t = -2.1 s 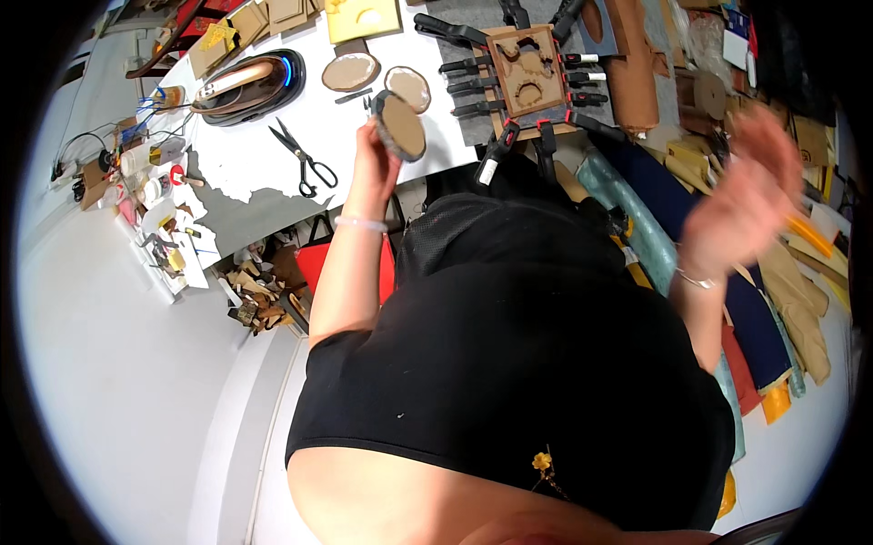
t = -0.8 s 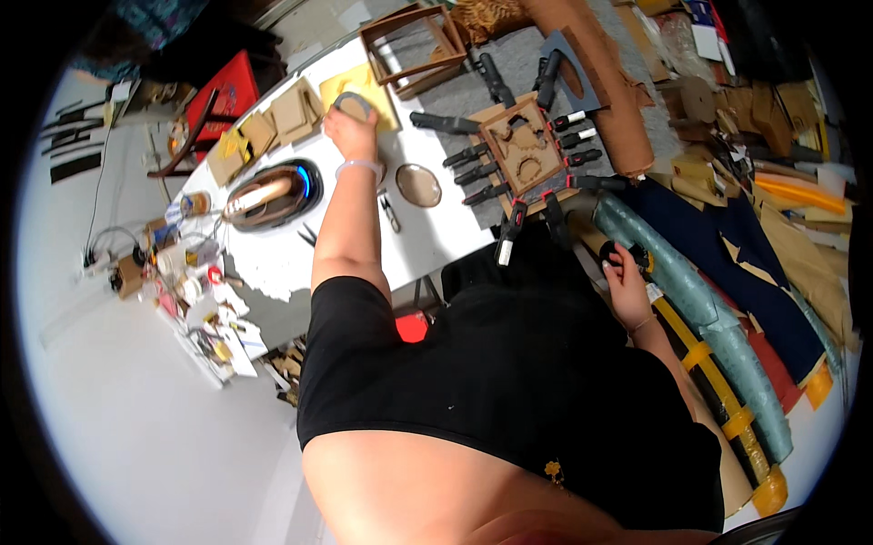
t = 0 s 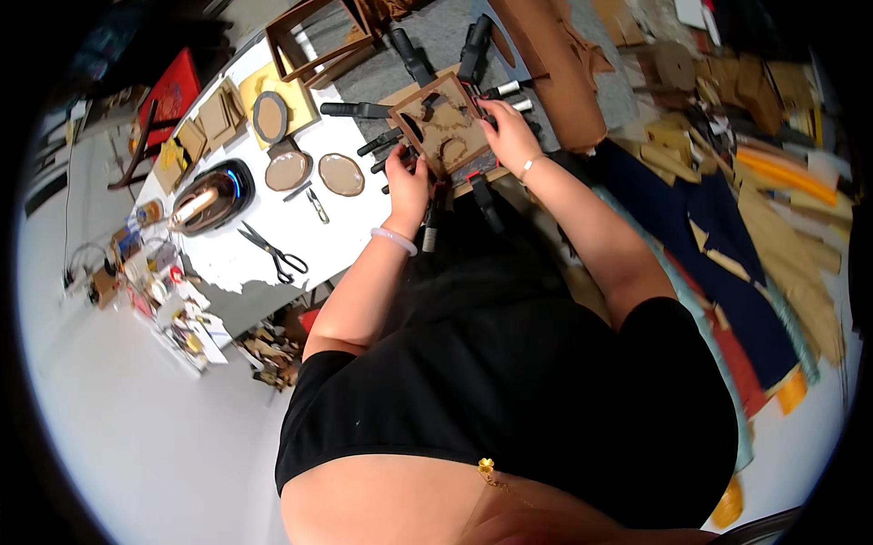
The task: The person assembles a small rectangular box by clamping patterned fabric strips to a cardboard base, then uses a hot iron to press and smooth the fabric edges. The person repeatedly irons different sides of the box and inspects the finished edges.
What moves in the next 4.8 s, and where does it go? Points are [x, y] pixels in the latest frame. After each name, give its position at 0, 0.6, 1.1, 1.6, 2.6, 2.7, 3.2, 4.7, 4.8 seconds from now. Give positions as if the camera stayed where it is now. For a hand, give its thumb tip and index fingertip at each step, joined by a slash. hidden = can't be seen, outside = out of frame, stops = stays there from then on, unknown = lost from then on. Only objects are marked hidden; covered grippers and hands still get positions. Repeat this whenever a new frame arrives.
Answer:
brown panel with ornate cutout: [443, 125] [401, 125] [288, 25] [317, 38] stops
blue-gray patterned panel with oval hole: [502, 41] [502, 41] [502, 41] [485, 18] [485, 127] [486, 127] [717, 81] [647, 68] [512, 78]
brown patterned fabric-covered panel: hidden [524, 30] [511, 18] [498, 7] [503, 140] [504, 141] [448, 172] [480, 147] [474, 153]
brown panel with embossed oval: hidden hidden hidden hidden [388, 131] [389, 132] hidden [373, 164] [376, 160]
left hand: [424, 157]/[403, 147] [364, 166]/[361, 157] [227, 154]/[229, 145] [336, 227]/[336, 221] [435, 162]/[450, 143] [435, 163]/[450, 144] [405, 194]/[417, 167] [424, 182]/[419, 161] [427, 182]/[424, 162]
right hand: [481, 121]/[483, 102] [462, 104]/[447, 92] [355, 28]/[351, 27] [488, 26]/outside [598, 118]/[579, 99] [584, 129]/[566, 109] [674, 97]/[659, 86] [628, 97]/[607, 84] [580, 115]/[558, 110]

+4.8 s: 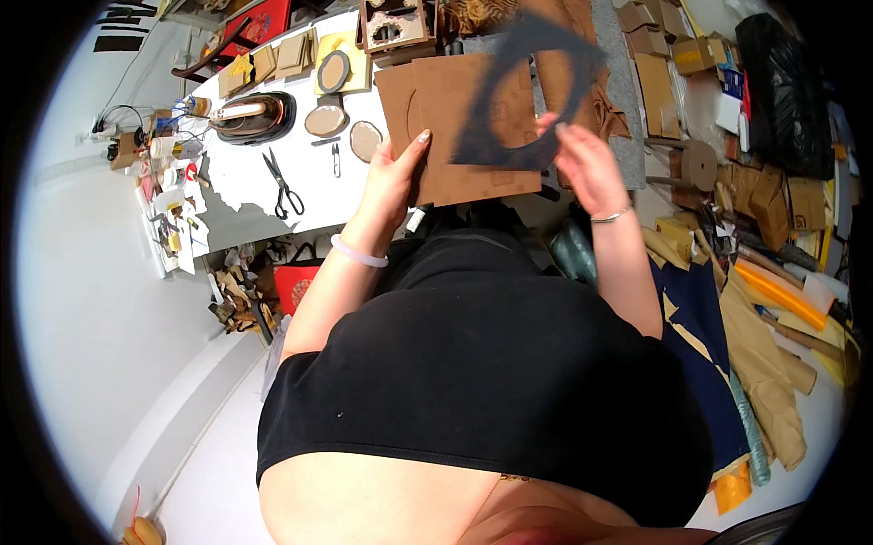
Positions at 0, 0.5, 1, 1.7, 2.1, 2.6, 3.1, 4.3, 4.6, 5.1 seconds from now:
fabric-edged cardboard base with clamps: [445, 127] [445, 127] [445, 127] [445, 127] [445, 127] [445, 127] [445, 127] [464, 141] [465, 142] [474, 126]
blue-gray patterned panel with oval hole: [525, 95] [508, 137] [470, 129] [417, 121] [276, 233] [298, 216] stops
brown patterned fabric-covered panel: [471, 131] [481, 232] [492, 187] [402, 169] [286, 202] [298, 184] stops
brown panel with embossed oval: [397, 106] [432, 160] [461, 112] [253, 208] [277, 332] [305, 232] [562, 88] [592, 133] stops
large black spring clamp with red tips: [528, 184] [528, 184] [528, 184] [528, 184] [528, 184] [528, 184] [528, 184] [517, 184] [518, 186] [542, 154]
small black spring clamp with red tips: [521, 157] [521, 157] [521, 157] [521, 157] [521, 157] [521, 157] [521, 157] [525, 163] [526, 164] [538, 130]
small black clamp with white label: [523, 137] [523, 137] [523, 137] [523, 137] [523, 137] [523, 137] [523, 137] [524, 143] [525, 144] [533, 109]
small black clamp with white label: [519, 120] [519, 120] [519, 120] [519, 120] [519, 120] [519, 120] [519, 120] [520, 124] [521, 124] [527, 96]
left hand: [426, 133]/[431, 126] [421, 171]/[430, 164] [460, 124]/[474, 122] [258, 230]/[268, 218] [283, 348]/[287, 336] [315, 253]/[319, 240] [391, 190]/[399, 186] [440, 174]/[431, 182] [441, 169]/[440, 177] [431, 140]/[432, 161]
right hand: [567, 131]/[552, 125] [481, 155]/[470, 147] [535, 133]/[501, 132] [430, 161]/[431, 147] [306, 223]/[287, 233] [327, 215]/[332, 216] [572, 91]/[584, 84] [531, 202]/[537, 184] [529, 202]/[536, 188] [551, 169]/[557, 168]

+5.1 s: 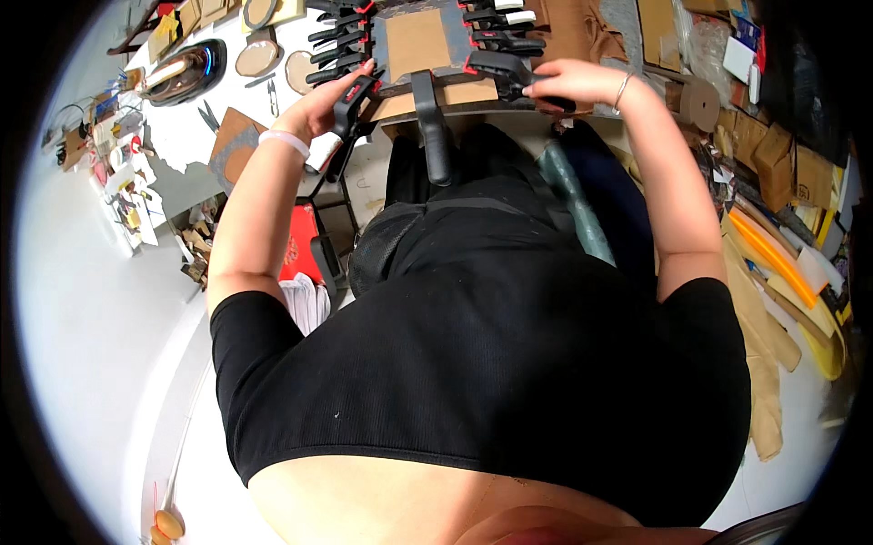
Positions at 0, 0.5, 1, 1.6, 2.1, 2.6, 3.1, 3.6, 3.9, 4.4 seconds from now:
fabric-edged cardboard base with clamps: [417, 42] outside outside outside outside outside outside outside outside outside
large black spring clamp with red tips: [431, 125] [395, 29] outside outside [338, 19] [335, 22] [340, 17] outside outside outside
large black spring clamp with red tips: [510, 74] outside outside outside outside outside outside outside outside outside
left hand: [366, 65]/[374, 89] [316, 11]/[341, 20] [306, 1]/[330, 9] [285, 14]/[318, 22] [293, 48]/[322, 40] [285, 65]/[312, 44] [283, 47]/[325, 31] [298, 21]/[346, 17] [310, 19]/[361, 16] [317, 21]/[356, 22]
right hand: [523, 91]/[533, 90] outside outside outside outside outside outside outside outside outside

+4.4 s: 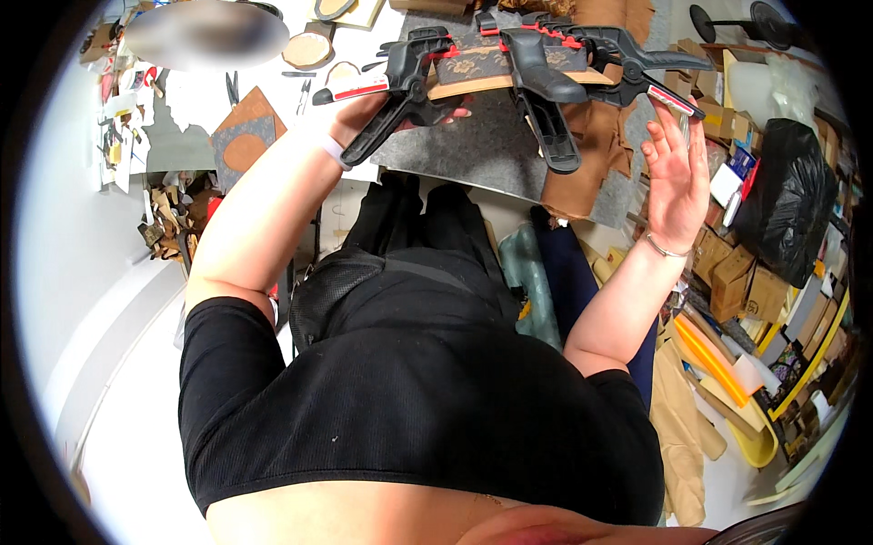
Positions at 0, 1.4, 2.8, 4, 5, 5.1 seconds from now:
fabric-edged cardboard base with clamps: [507, 61] [468, 111] stops
blue-gray patterned panel with oval hole: [245, 151] [245, 151] [245, 151] [254, 153] [207, 151] [218, 145]
brown patterned fabric-covered panel: [252, 116] [252, 116] [252, 116] [255, 120] [204, 155] [215, 151]
large black spring clamp with red tips: [540, 89] [453, 197] [445, 180] [452, 185] stops
large black spring clamp with red tips: [630, 65] [511, 186] [500, 169] [514, 186] stops
chair with red cushion: [216, 208] [216, 208] [243, 252] [236, 232] stops
left hand: [413, 53]/[446, 73] [428, 140]/[427, 151] [315, 306]/[313, 314] [246, 153]/[231, 154] [201, 120]/[212, 118] [206, 111]/[219, 110]
right hand: [702, 146]/[687, 103] [508, 214]/[517, 203] [492, 191]/[501, 183] [509, 222]/[538, 216] [264, 149]/[292, 128] [276, 150]/[298, 131]

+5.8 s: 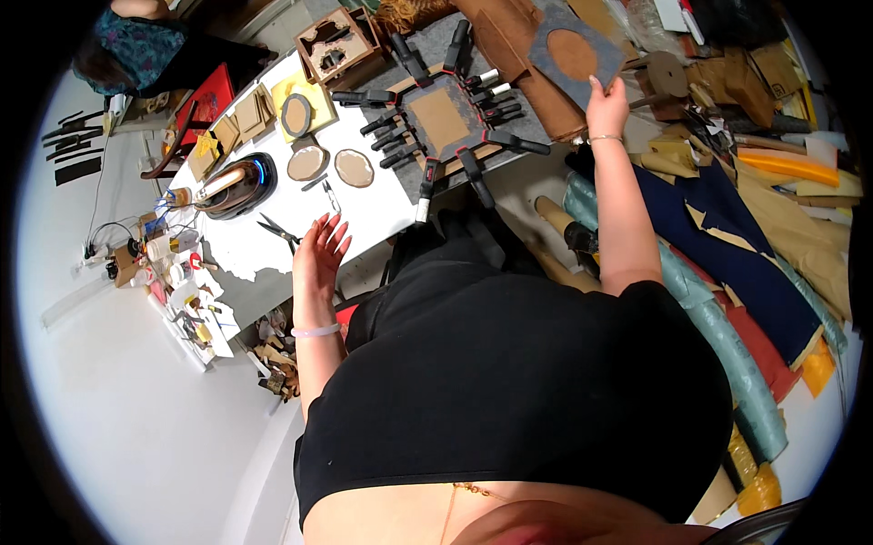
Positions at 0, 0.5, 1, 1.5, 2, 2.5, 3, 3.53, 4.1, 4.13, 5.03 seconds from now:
fabric-edged cardboard base with clamps: [441, 117] [441, 117] [441, 117] [447, 119] [443, 120] [437, 143] [412, 152] [308, 205] [284, 280] [282, 282] [294, 287]
blue-gray patterned panel with oval hole: [574, 54] [522, 52] [525, 54] [525, 54] [525, 54] hidden hidden hidden hidden hidden hidden
brown patterned fabric-covered panel: [572, 57] [520, 54] [511, 47] [511, 47] [511, 47] [511, 47] [511, 47] [511, 47] [491, 55] [489, 57] [378, 135]
brown panel with embossed oval: [507, 50] [507, 50] [507, 50] [507, 50] [507, 50] [507, 50] [507, 50] [507, 50] [497, 72] [495, 75] [396, 98]
large black spring clamp with red tips: [473, 174] [473, 174] [473, 174] [480, 170] [476, 167] [484, 192] [476, 197] [410, 225] [385, 267] stops
large black spring clamp with red tips: [518, 143] [518, 143] [518, 143] [524, 143] [526, 142] [527, 155] [520, 150] [429, 139] [356, 184] [351, 185] [339, 195]
small black spring clamp with red tips: [502, 112] [502, 112] [502, 112] [511, 114] [507, 112] [506, 130] [493, 120] [370, 130] [296, 195] [293, 197] [292, 216]
small black clamp with white label: [492, 93] [492, 93] [492, 93] [503, 95] [496, 94] [491, 111] [473, 104] [338, 122] [268, 199] [265, 201] [268, 221]
small black clamp with white label: [482, 79] [482, 79] [482, 79] [490, 79] [485, 78] [475, 98] [454, 84] [309, 114] [245, 202] [242, 205] [249, 224]
left hand: [313, 223]/[327, 216] [332, 254]/[343, 246] [358, 237]/[365, 234] [434, 154]/[431, 163] [436, 147]/[438, 157] [435, 178]/[439, 183] [425, 196]/[423, 196] [342, 248]/[343, 252] [323, 311]/[336, 311] [322, 312]/[334, 312] [333, 311]/[341, 306]
right hand: [588, 77]/[601, 89] [540, 55]/[551, 47] [539, 82]/[545, 69] [476, 196]/[491, 191] [470, 187]/[485, 186] [480, 212]/[486, 211] [473, 216]/[474, 205] [509, 116]/[508, 124] [503, 71]/[500, 77] [505, 74]/[502, 79] [394, 133]/[403, 122]

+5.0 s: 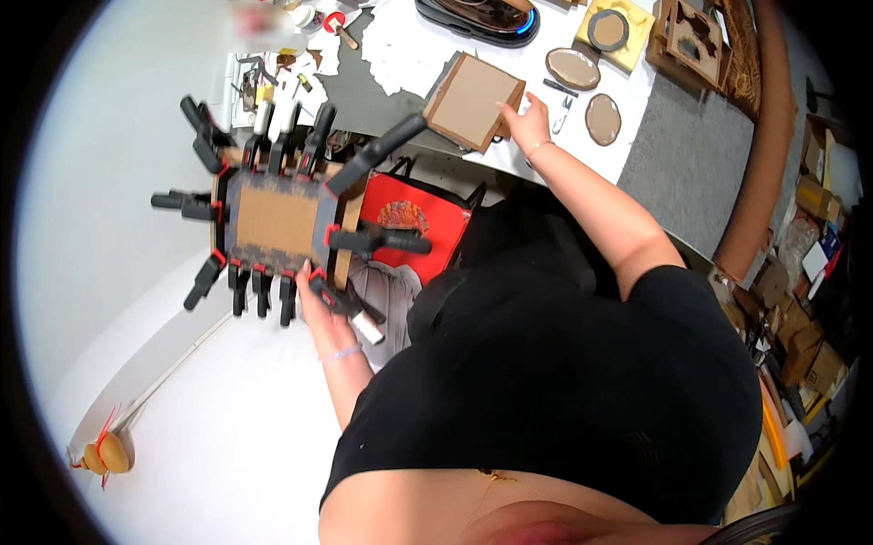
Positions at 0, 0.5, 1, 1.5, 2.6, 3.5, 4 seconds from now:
fabric-edged cardboard base with clamps: [277, 221] [313, 175] [344, 162] [373, 170] [378, 181] [376, 188] [362, 187]
brown patterned fabric-covered panel: [473, 101] [406, 109] [351, 121] [307, 134] stops
large black spring clamp with red tips: [379, 241] [405, 237] [612, 218] [576, 171] stops
large black spring clamp with red tips: [375, 153] [488, 194] [504, 250] [467, 272] [621, 139] stops
small black spring clamp with red tips: [316, 138] [426, 84] [495, 124] [498, 182] [482, 203] [546, 86] [546, 86]
small black clamp with white label: [284, 136] [383, 82] [460, 118] [485, 166] [473, 182] [453, 190] [586, 123]
small black clamp with white label: [259, 134] [327, 63] [434, 59] [486, 113] [475, 136] [469, 158] [443, 135]
left hand: [302, 263]/[315, 256] [329, 241]/[337, 245] [340, 226]/[344, 224] [346, 232]/[350, 226] [346, 235]/[348, 231] [344, 237]/[347, 231] [340, 241]/[343, 236]
right hand: [496, 105]/[518, 96] [415, 283]/[435, 255] [592, 244]/[625, 244] [478, 265]/[502, 249] [490, 215]/[509, 205] [462, 201]/[480, 186] [583, 150]/[607, 123]

